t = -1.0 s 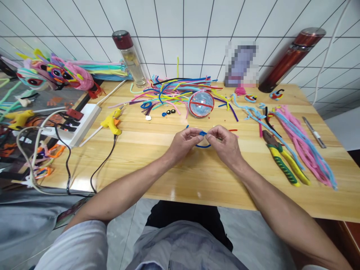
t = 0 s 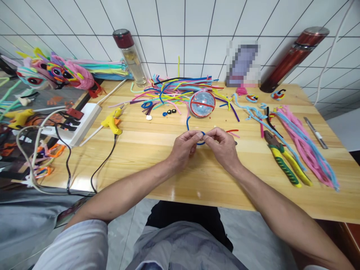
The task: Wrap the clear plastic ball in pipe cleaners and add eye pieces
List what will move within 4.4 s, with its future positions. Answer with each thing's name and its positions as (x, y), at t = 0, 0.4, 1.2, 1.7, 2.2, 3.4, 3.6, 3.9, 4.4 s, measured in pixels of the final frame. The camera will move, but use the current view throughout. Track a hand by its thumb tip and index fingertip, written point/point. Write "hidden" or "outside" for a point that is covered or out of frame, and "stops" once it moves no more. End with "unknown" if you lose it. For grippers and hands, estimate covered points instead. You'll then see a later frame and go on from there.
blue pipe cleaner: (201, 142) (203, 145) (202, 145) (202, 150) (207, 159) (207, 158) stops
left hand: (205, 134)/(202, 136) (206, 138)/(204, 136) (205, 134)/(203, 139) (204, 139)/(207, 139) (205, 144)/(208, 141) (205, 141)/(203, 139) (206, 140)/(203, 138) (206, 138)/(202, 140) (205, 131)/(201, 136)

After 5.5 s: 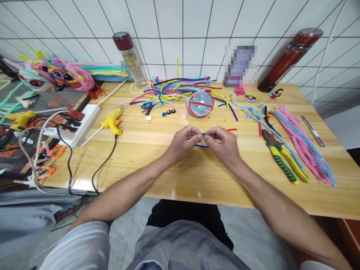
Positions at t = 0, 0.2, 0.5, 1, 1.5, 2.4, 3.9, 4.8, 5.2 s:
left hand: (206, 136)/(199, 137) (205, 135)/(198, 136) (204, 132)/(199, 135) (202, 135)/(199, 136) (201, 136)/(200, 137) (203, 136)/(204, 131) (205, 136)/(200, 136) (199, 133)/(198, 136) (202, 134)/(201, 133)

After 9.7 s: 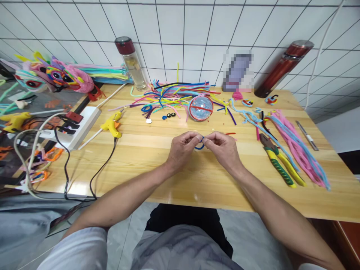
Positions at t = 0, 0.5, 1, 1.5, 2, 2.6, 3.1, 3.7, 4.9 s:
blue pipe cleaner: (200, 148) (203, 149) (202, 148) (200, 144) (203, 147) (202, 144) (196, 149) (194, 147) (194, 152)
small blue coiled disc: (164, 118) (164, 118) (164, 118) (164, 118) (164, 118) (164, 118) (164, 118) (183, 128) (193, 139)
left hand: (202, 137)/(201, 140) (200, 135)/(202, 142) (202, 141)/(202, 143) (200, 135)/(200, 138) (203, 142)/(203, 144) (203, 138)/(203, 141) (161, 118)/(162, 114) (181, 129)/(179, 128) (194, 144)/(196, 139)
right hand: (203, 140)/(203, 143) (204, 140)/(207, 143) (206, 142)/(206, 144) (201, 140)/(202, 142) (207, 143)/(209, 148) (202, 140)/(205, 142) (203, 141)/(205, 144) (200, 139)/(201, 141) (196, 142)/(198, 145)

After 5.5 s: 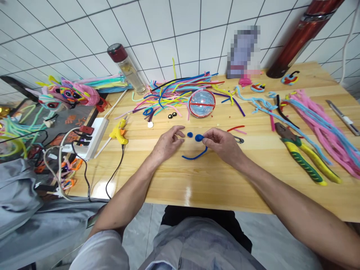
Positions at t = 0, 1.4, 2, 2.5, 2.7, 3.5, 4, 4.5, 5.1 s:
blue pipe cleaner: (199, 155) (211, 152) (200, 138) (218, 147) (217, 146) (212, 139) (213, 142) (208, 133) (206, 136)
small blue coiled disc: (190, 135) (190, 135) (191, 135) (192, 135) (192, 132) (182, 129) stops
left hand: (183, 140)/(185, 129) (191, 143)/(188, 143) (195, 143)/(192, 141) (194, 142)/(193, 135) (192, 135)/(193, 131) (215, 140)/(209, 141) (214, 154)/(204, 152) (202, 139)/(200, 138) (204, 138)/(201, 139)
right hand: (202, 140)/(202, 141) (206, 144)/(209, 145) (196, 141)/(200, 145) (212, 133)/(213, 137) (213, 133)/(214, 137) (214, 136)/(214, 137) (216, 137)/(215, 140) (218, 137)/(217, 138) (207, 139)/(208, 136)

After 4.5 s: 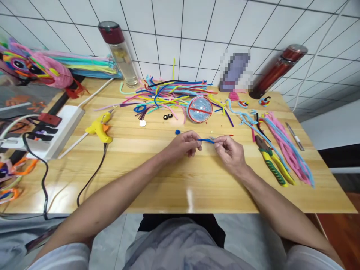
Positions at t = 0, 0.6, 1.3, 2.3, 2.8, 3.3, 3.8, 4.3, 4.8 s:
blue pipe cleaner: (206, 140) (207, 143) (204, 141) (208, 146) (213, 142) (213, 144) (221, 150) (204, 155) (206, 154)
left hand: (202, 145)/(199, 144) (207, 145)/(200, 145) (202, 150)/(198, 150) (194, 157)/(188, 158) (210, 154)/(207, 155) (203, 154)/(199, 155) (196, 154)/(194, 156) (200, 148)/(197, 148) (199, 147)/(200, 148)
right hand: (215, 145)/(213, 145) (208, 146)/(207, 143) (206, 144)/(206, 146) (219, 141)/(219, 143) (219, 139)/(220, 141) (222, 138)/(222, 139) (234, 139)/(237, 134) (204, 146)/(203, 146) (206, 148)/(207, 150)

